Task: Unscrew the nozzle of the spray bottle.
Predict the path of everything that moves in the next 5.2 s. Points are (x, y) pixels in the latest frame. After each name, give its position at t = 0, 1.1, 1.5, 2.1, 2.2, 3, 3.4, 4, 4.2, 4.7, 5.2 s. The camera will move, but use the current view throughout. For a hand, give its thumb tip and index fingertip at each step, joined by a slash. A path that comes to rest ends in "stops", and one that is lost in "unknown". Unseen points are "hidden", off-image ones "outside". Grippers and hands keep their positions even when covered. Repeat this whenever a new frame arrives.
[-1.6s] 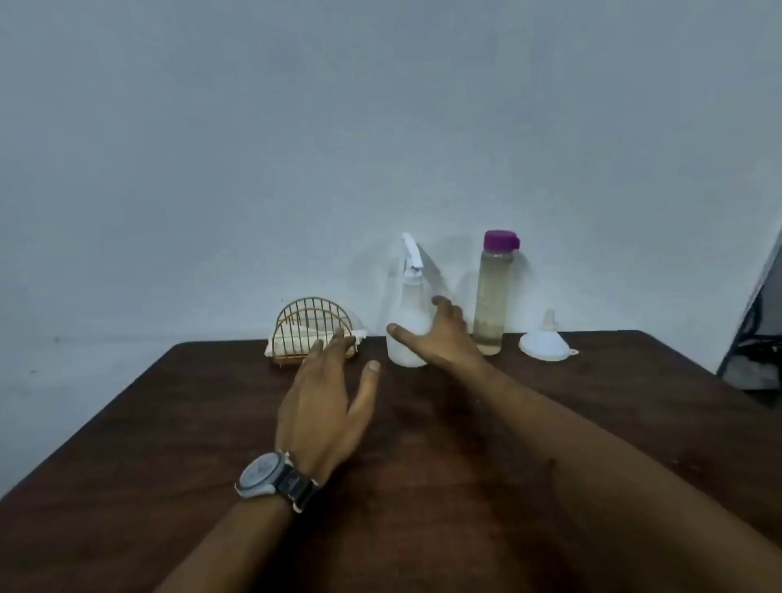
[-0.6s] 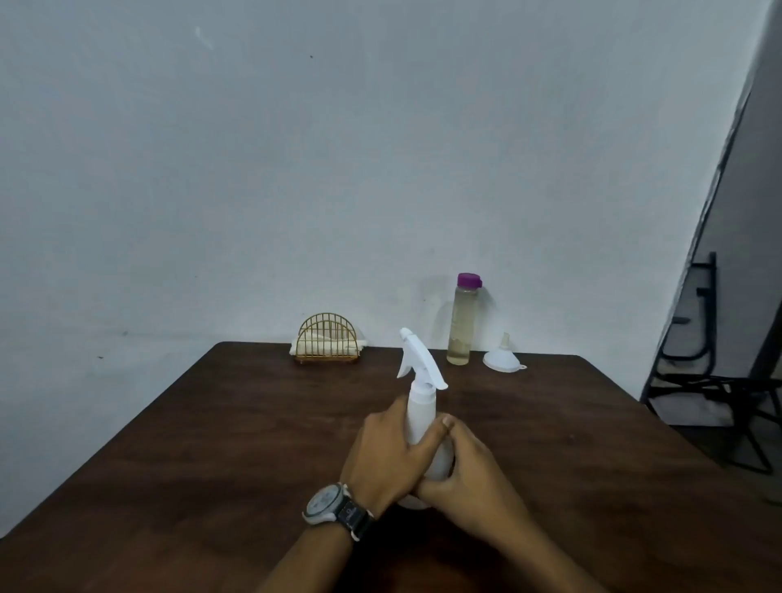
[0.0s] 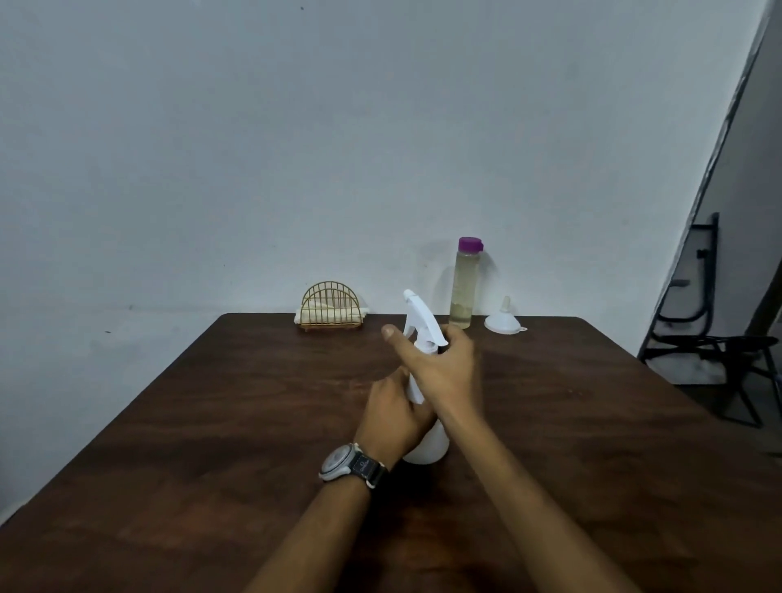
white plastic spray bottle body: (425, 430) (420, 428) (418, 430) (404, 433) (401, 434) (414, 435) stops
left hand: (431, 388)/(424, 376) (435, 383)/(425, 402) (437, 380)/(432, 395) (409, 400)/(406, 377) (401, 396)/(397, 375) (426, 389)/(425, 396) stops
right hand: (388, 328)/(414, 347) (414, 342)/(410, 353) (425, 339)/(416, 337) (426, 339)/(417, 330) (424, 341)/(426, 327) (418, 343)/(431, 337) (422, 345)/(430, 332) (415, 345)/(431, 334) (431, 348)/(420, 342) (433, 343)/(416, 339) (436, 341)/(415, 342)

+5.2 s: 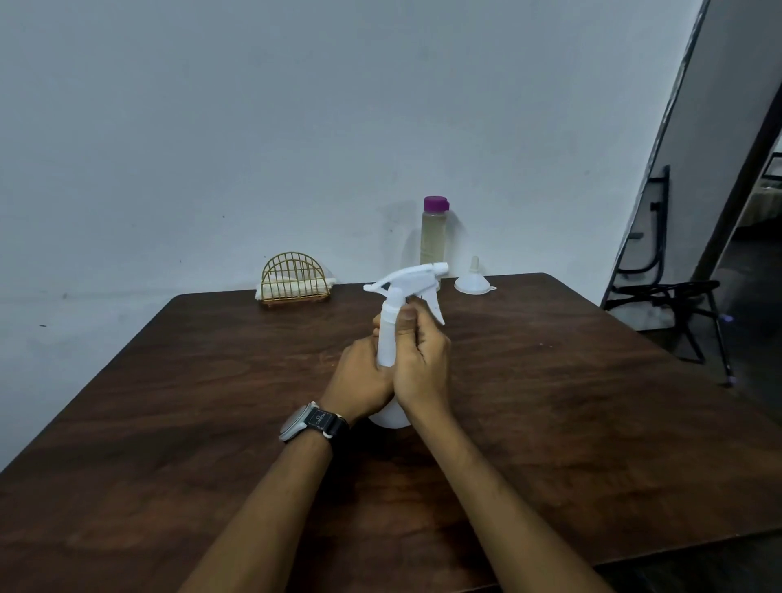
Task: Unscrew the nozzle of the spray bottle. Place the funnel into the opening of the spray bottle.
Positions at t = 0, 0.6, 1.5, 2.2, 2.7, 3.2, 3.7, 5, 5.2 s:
white plastic spray bottle body: (391, 399) (391, 398) (399, 373) (400, 373) (394, 372) (374, 362) (336, 345) (352, 367) (356, 360)
white trigger spray nozzle with tube: (406, 285) (404, 280) (409, 258) (436, 211) (525, 159) (540, 135) (542, 155) (496, 348) (500, 345)
left hand: (401, 350)/(399, 367) (399, 351)/(398, 368) (435, 368)/(413, 343) (432, 373)/(405, 354) (429, 368)/(399, 352) (407, 360)/(372, 347) (356, 345)/(324, 333) (377, 343)/(354, 338) (381, 338)/(359, 338)
right hand: (405, 304)/(384, 308) (400, 300)/(385, 298) (387, 295)/(388, 280) (411, 259)/(419, 216) (470, 198)/(484, 167) (479, 184)/(493, 150) (484, 200)/(498, 171) (501, 347)/(511, 362) (493, 307)/(503, 323)

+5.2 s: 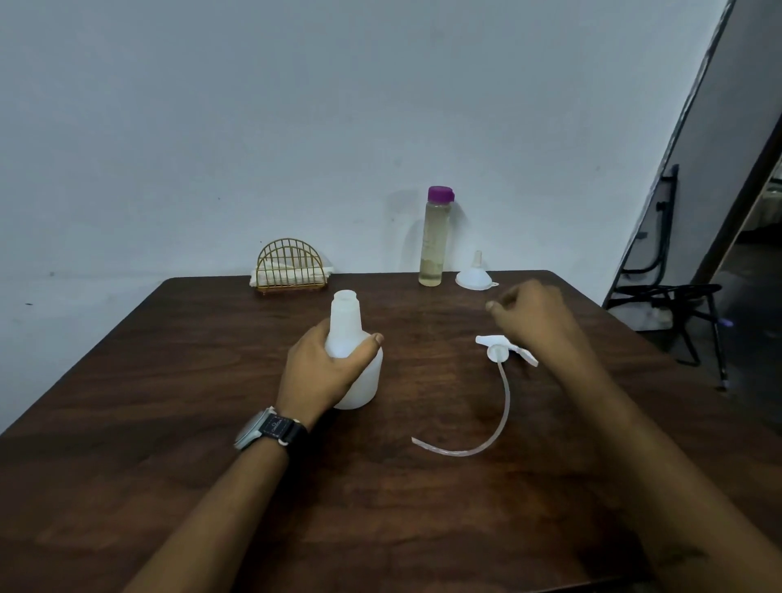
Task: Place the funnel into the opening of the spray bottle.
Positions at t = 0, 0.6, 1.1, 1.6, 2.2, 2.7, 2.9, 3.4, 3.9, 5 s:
white plastic spray bottle body: (352, 355) (357, 318) (359, 312) (353, 339) (335, 382) (334, 382) (334, 383) (337, 382) (336, 380) (359, 331)
white plastic funnel: (475, 276) (475, 276) (461, 266) (424, 307) (412, 240) (356, 264) (345, 284) (314, 289) (332, 283) (365, 283)
left hand: (379, 333)/(356, 332) (381, 307)/(362, 311) (383, 305)/(365, 306) (381, 324)/(360, 325) (367, 357)/(347, 355) (368, 357)/(349, 356) (368, 357)/(352, 353) (370, 357)/(352, 354) (373, 354)/(356, 352) (382, 324)/(367, 315)
right hand: (496, 305)/(506, 322) (459, 280)/(466, 264) (450, 279)/(456, 275) (416, 319)/(421, 301) (434, 214)/(387, 244) (365, 229)/(336, 293) (357, 249)/(338, 309) (302, 243)/(328, 225) (320, 279)/(355, 269) (415, 247)/(454, 236)

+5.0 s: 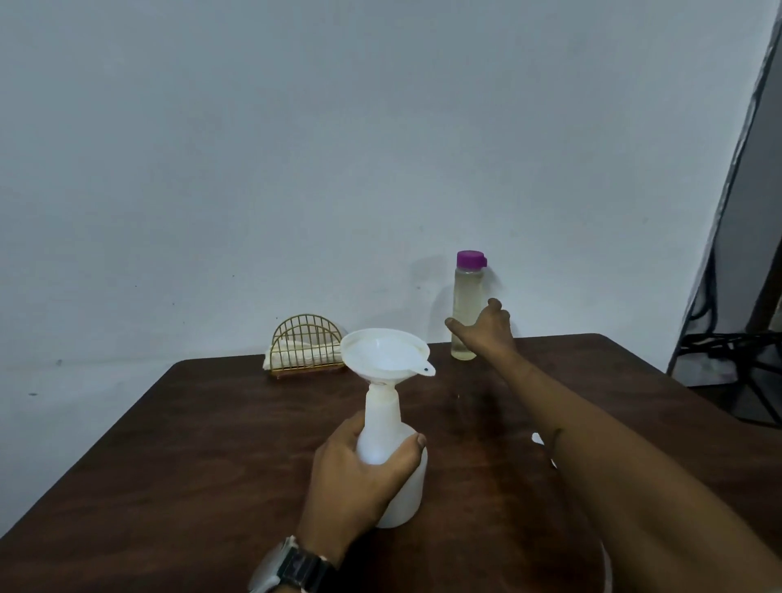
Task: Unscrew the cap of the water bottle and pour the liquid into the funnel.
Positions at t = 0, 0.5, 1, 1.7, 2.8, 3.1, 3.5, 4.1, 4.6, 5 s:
white plastic spray bottle body: (390, 459) (390, 460) (398, 509) outside stops
purple bottle cap: (470, 259) (471, 266) (502, 344) (632, 392) hidden hidden hidden hidden hidden hidden
left hand: (418, 435)/(398, 422) (421, 442)/(402, 428) (434, 469)/(412, 461) (450, 589)/(316, 375) (679, 378)/(622, 316) (665, 369)/(609, 317) unknown
right hand: (447, 320)/(489, 304) (446, 323)/(473, 310) (445, 427)/(472, 397) (485, 460)/(514, 419) outside outside outside outside outside outside

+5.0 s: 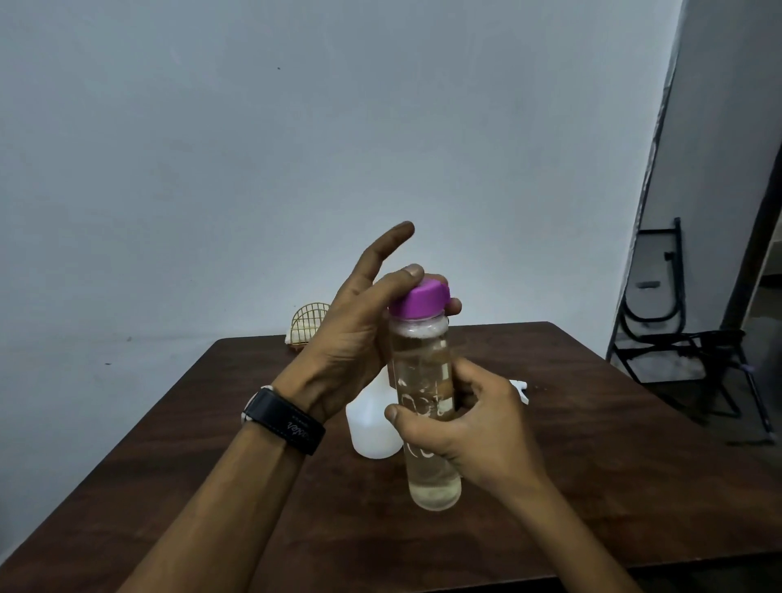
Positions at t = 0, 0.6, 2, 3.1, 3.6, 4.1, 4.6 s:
purple bottle cap: (419, 298) (416, 307) (420, 301) (425, 306) (433, 302) stops
left hand: (425, 272)/(423, 230) (411, 263)/(446, 251) (404, 249)/(455, 235) (424, 294)/(444, 239) (413, 277)/(449, 240) (439, 294)/(438, 227) (410, 284)/(456, 246)

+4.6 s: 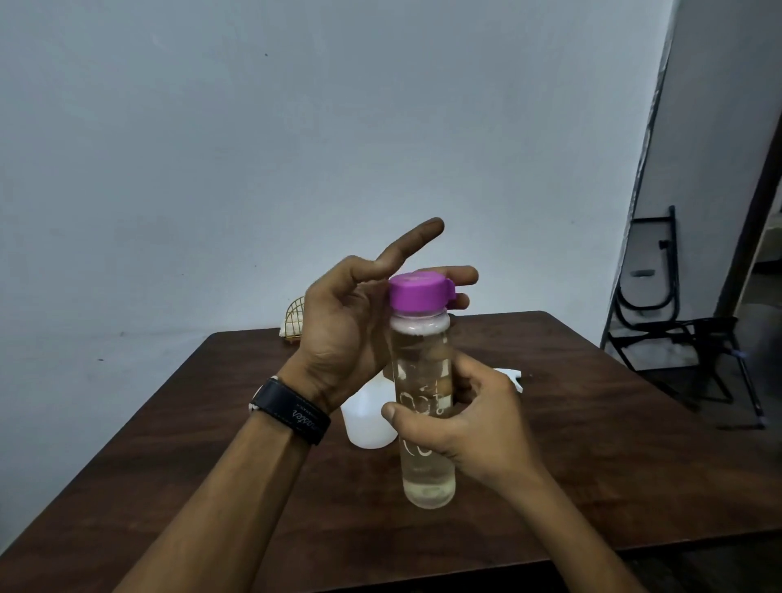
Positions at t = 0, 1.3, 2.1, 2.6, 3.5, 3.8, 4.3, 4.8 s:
clear water bottle: (424, 406) (452, 399) (453, 401) (464, 382) (449, 373) (448, 364) (461, 356) (464, 353)
purple bottle cap: (420, 292) (297, 367) (315, 444) (315, 444) (315, 444) (315, 444) hidden hidden
left hand: (399, 271)/(447, 233) (314, 377)/(297, 314) (355, 434)/(295, 355) (400, 349)/(329, 283) (389, 350)/(330, 292) (388, 354)/(329, 304) (392, 351)/(334, 310) (392, 350)/(334, 311)
right hand: (390, 411)/(407, 379) (419, 415)/(436, 386) (424, 418)/(435, 386) (437, 399)/(448, 372) (427, 394)/(426, 344) (429, 390)/(423, 331) (441, 383)/(433, 325) (446, 378)/(436, 322)

